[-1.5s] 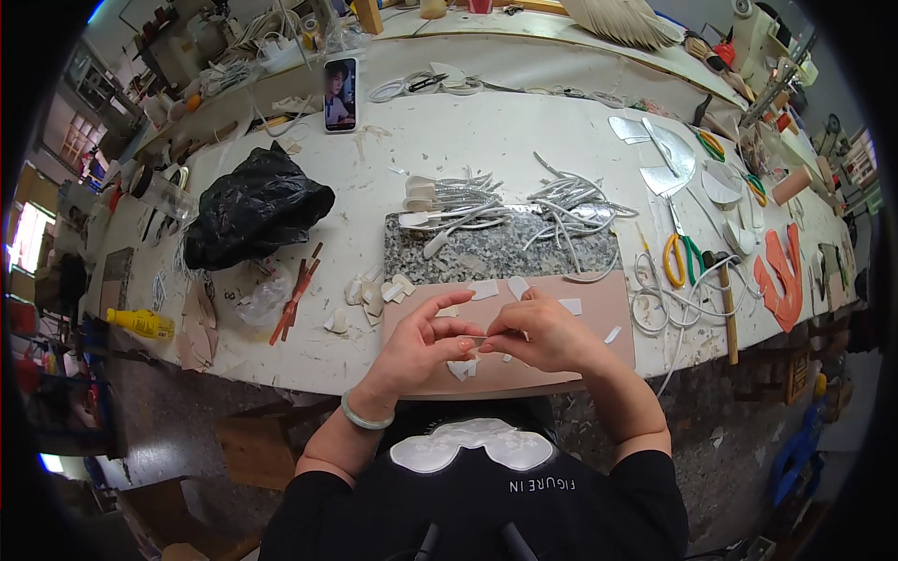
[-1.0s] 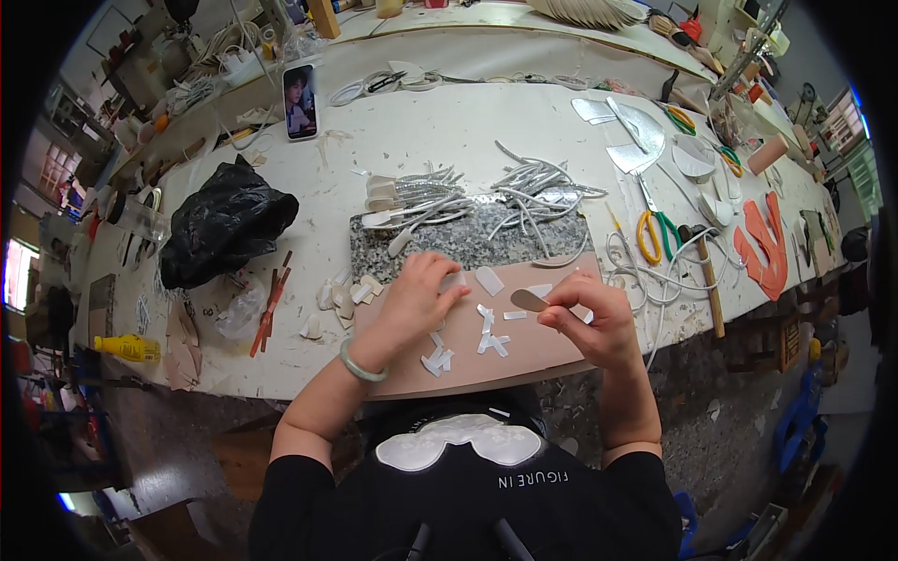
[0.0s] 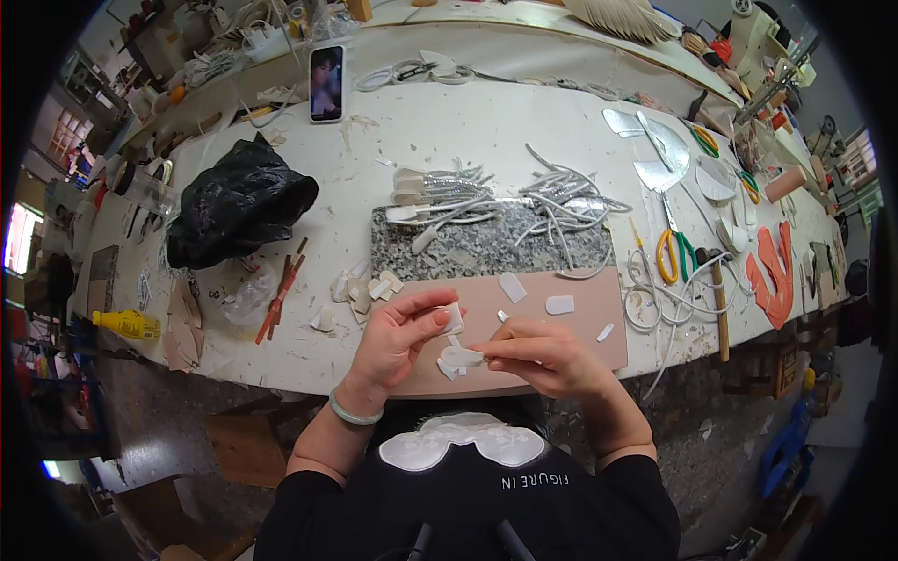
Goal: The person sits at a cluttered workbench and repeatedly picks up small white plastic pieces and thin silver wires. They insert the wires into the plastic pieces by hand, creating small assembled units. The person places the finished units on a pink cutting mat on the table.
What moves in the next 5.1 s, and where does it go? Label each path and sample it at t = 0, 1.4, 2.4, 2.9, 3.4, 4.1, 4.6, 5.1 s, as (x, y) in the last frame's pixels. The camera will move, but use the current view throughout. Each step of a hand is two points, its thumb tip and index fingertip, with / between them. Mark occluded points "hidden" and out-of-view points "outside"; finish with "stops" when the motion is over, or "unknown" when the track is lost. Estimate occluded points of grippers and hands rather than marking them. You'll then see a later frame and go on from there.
silver cord with beige tab: (474, 356) (472, 346) (414, 213) stops
white rounded plastic piece: (450, 317) (455, 345) (397, 214) stops
beige adhesive tab: hidden hidden hidden (381, 286) (396, 291) (426, 301) (429, 318) (443, 339)
thin silver cord: hidden hidden hidden (521, 200) (507, 238) (460, 301) (515, 335) (488, 337)
left hand: (439, 312)/(449, 295) (454, 348)/(460, 332) (361, 253)/(353, 225) (385, 297)/(380, 282) (390, 290)/(391, 275) (422, 310)/(432, 300) (408, 324)/(419, 324) (443, 347)/(437, 310)
right hand: (493, 369)/(478, 352) (485, 352)/(483, 342) (436, 216)/(433, 208) (530, 207)/(530, 198) (500, 249)/(498, 242) (450, 311)/(438, 298) (500, 343)/(504, 339) (468, 349)/(467, 332)

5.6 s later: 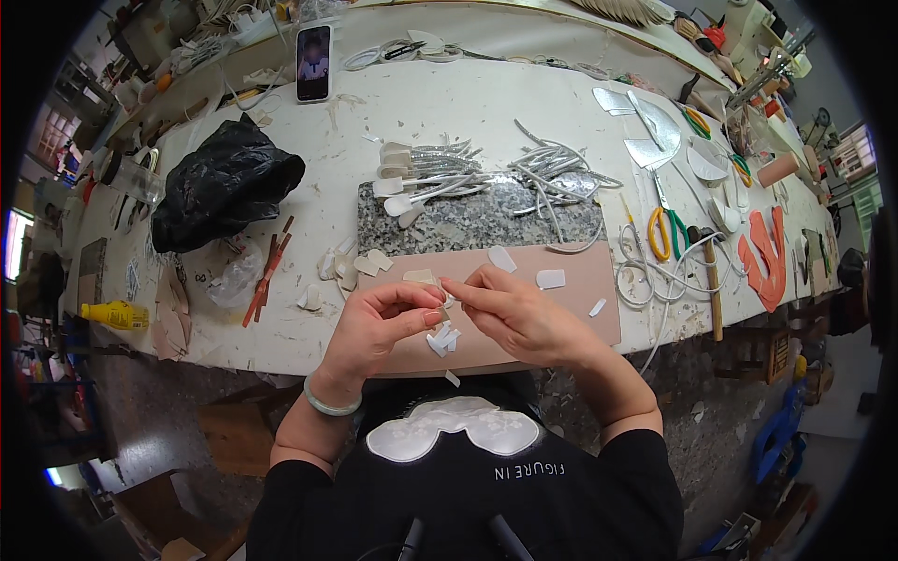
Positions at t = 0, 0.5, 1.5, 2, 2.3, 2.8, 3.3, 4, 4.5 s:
white rounded plastic piece: (501, 259) (501, 259) (501, 259) (501, 259) (500, 259) (470, 271) (441, 285) (444, 291) (443, 292)
beige adhesive tab: (442, 307) (446, 320) (450, 325) (541, 332) (543, 333) (511, 314) (453, 318) (443, 292) (442, 294)
thin silver cord: (471, 306) (477, 316) (477, 323) (579, 340) (579, 332) (548, 311) (496, 317) (488, 299) (490, 300)
left hand: (431, 318)/(436, 304) (436, 325)/(442, 305) (445, 329)/(451, 300) (461, 271)/(467, 255) (501, 271)/(517, 254) (471, 278)/(480, 267) (435, 288)/(442, 257) (437, 306)/(443, 261) (438, 308)/(442, 263)
right hand: (471, 317)/(447, 282) (474, 325)/(466, 298) (460, 339)/(464, 322) (549, 349)/(552, 340) (559, 338)/(558, 330) (537, 324)/(533, 313) (490, 329)/(488, 306) (478, 309)/(481, 293) (477, 306)/(482, 294)

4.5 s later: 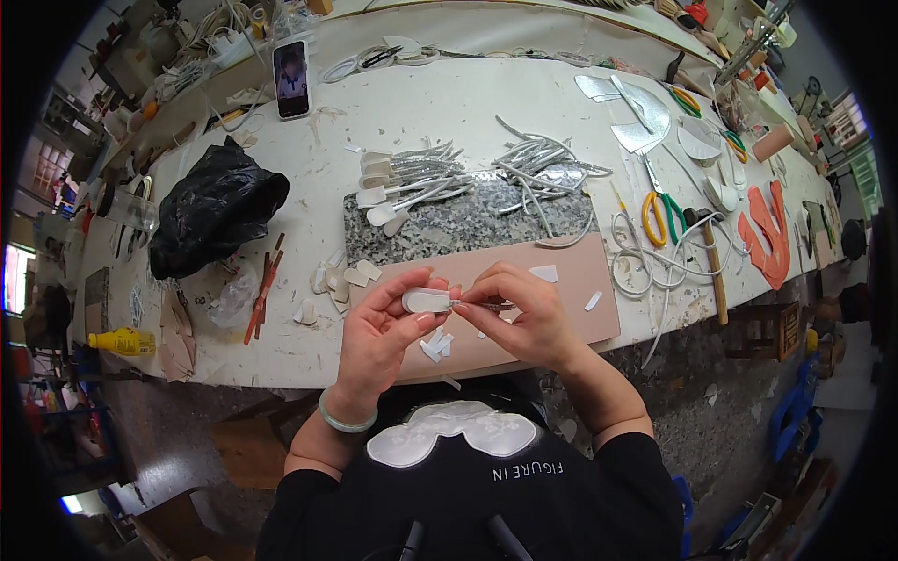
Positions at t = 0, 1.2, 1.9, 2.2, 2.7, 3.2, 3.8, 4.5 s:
white rounded plastic piece: (427, 300) (385, 241) (372, 200) stops
beige adhesive tab: (427, 302) (385, 242) (372, 201) stops
thin silver cord: (474, 304) (422, 235) (412, 191) stops
beige adhesive tab: hidden hidden (351, 274) (353, 279) (400, 293) (410, 312) (423, 308) (407, 303)
thin silver cord: hidden hidden (506, 164) (507, 173) (431, 289) (436, 308) (486, 309) (482, 296)
left hand: (425, 316)/(426, 270) (369, 264)/(360, 232) (358, 277)/(347, 257) (358, 281)/(349, 265) (395, 300)/(398, 297) (404, 321)/(415, 313) (395, 313)/(406, 315) (408, 315)/(405, 292)
right hand: (464, 311)/(468, 298) (431, 241)/(425, 233) (513, 166)/(516, 159) (517, 176)/(516, 169) (430, 301)/(409, 291) (440, 324)/(423, 310) (466, 318)/(467, 307) (464, 302)/(455, 251)

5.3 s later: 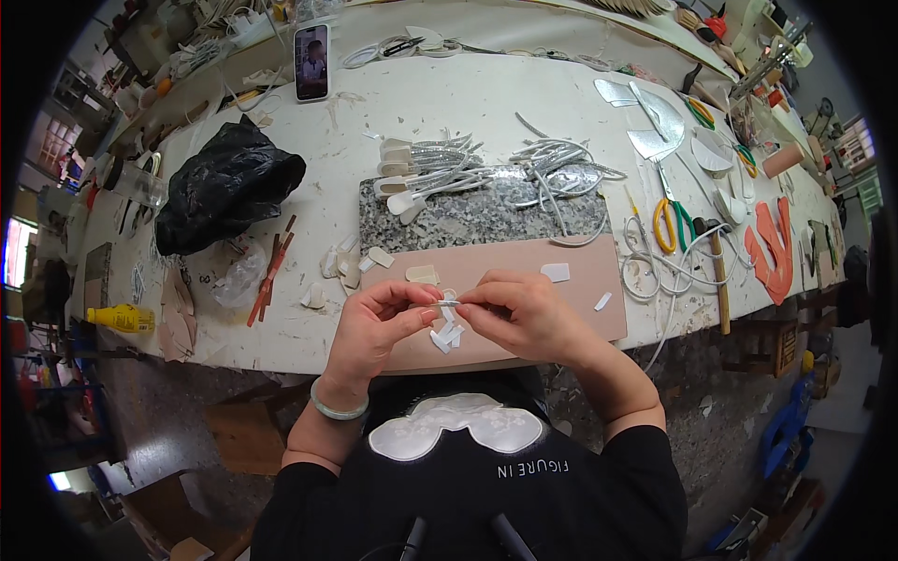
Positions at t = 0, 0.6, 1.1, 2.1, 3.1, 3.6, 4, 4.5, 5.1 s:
white rounded plastic piece: (556, 272) (556, 272) (556, 272) (557, 274) (457, 308) (453, 308) (448, 305) (392, 187) (390, 191)
beige adhesive tab: (441, 304) (442, 317) (445, 322) (599, 321) (456, 311) (452, 310) (447, 306) (393, 188) (390, 191)
thin silver cord: (466, 303) (471, 315) (472, 322) (624, 319) (499, 303) (499, 304) (494, 304) (428, 182) (431, 183)
left hand: (428, 316)/(429, 299) (436, 323)/(437, 309) (436, 327)/(439, 313) (557, 283)/(551, 271) (447, 296)/(467, 287) (455, 307)/(468, 287) (454, 304)/(465, 302) (361, 239)/(359, 227) (419, 296)/(408, 274)
right hand: (469, 314)/(464, 307) (466, 326)/(466, 319) (468, 334)/(466, 326) (598, 326)/(598, 311) (484, 310)/(490, 300) (485, 311)/(491, 303) (486, 312)/(490, 302) (432, 176)/(430, 174) (533, 187)/(536, 180)

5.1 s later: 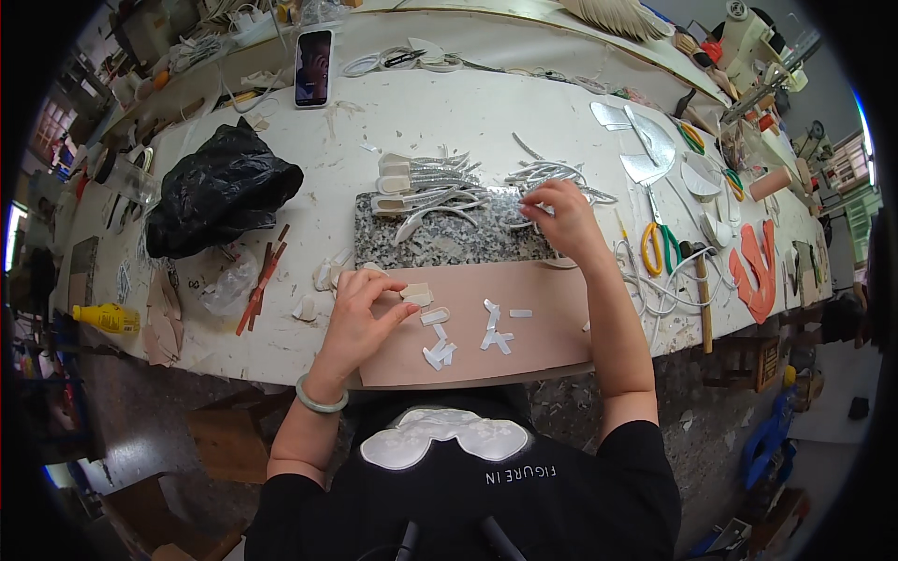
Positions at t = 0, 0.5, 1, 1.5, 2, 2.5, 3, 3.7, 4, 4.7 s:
stack of white plastic pieces: hidden hidden hidden hidden (329, 301) (461, 310) (448, 283) (465, 321) (399, 267) (431, 292)
white rounded plastic piece: hidden hidden hidden hidden hidden hidden (483, 340) (482, 300) (482, 286) (498, 299)
left hand: (411, 312)/(401, 290) (301, 264)/(295, 249) (220, 162)/(215, 159) (222, 160)/(216, 152) (323, 315)/(324, 310) (455, 331)/(458, 291) (450, 299)/(451, 268) (453, 304)/(471, 292) (386, 262)/(398, 238) (430, 292)/(437, 268)
right hand: (527, 208)/(530, 201) (522, 237)/(515, 231) (529, 245)/(518, 239) (516, 278)/(506, 265) (439, 333)/(417, 311) (482, 322)/(477, 299) (502, 331)/(487, 320) (494, 314)/(482, 310) (511, 289)/(504, 286) (502, 286)/(491, 261)

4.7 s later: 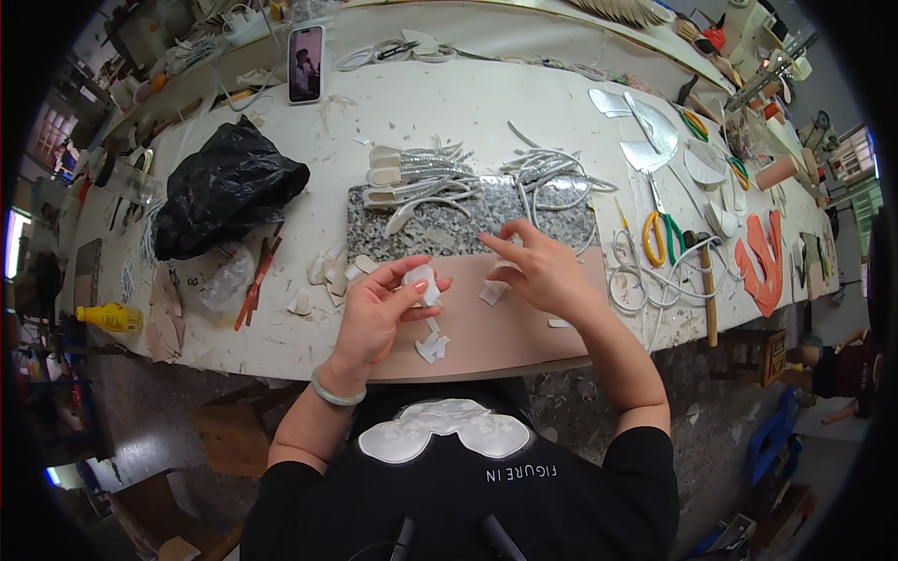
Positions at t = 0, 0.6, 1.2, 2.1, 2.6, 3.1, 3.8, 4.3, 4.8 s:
stack of white plastic pieces: (422, 285) (440, 296) (449, 297) (435, 288) (441, 290) (448, 305) (436, 276) (426, 260) (450, 275)
white rounded plastic piece: hidden hidden hidden hidden hidden (495, 260) (493, 272) (493, 273) (484, 276)
left hand: (421, 285)/(429, 261) (427, 285)/(448, 265) (440, 278)/(459, 269) (431, 276)/(444, 266) (429, 276)/(449, 260) (444, 281)/(466, 277) (440, 269)/(445, 254) (419, 248)/(437, 239) (444, 273)/(459, 256)
right hand: (497, 278)/(484, 253) (448, 295)/(444, 278) (469, 291)/(462, 284) (465, 282)/(453, 252) (480, 287)/(466, 279) (478, 295)/(466, 287) (483, 280)/(477, 260) (493, 263)/(494, 253) (459, 287)/(469, 270)

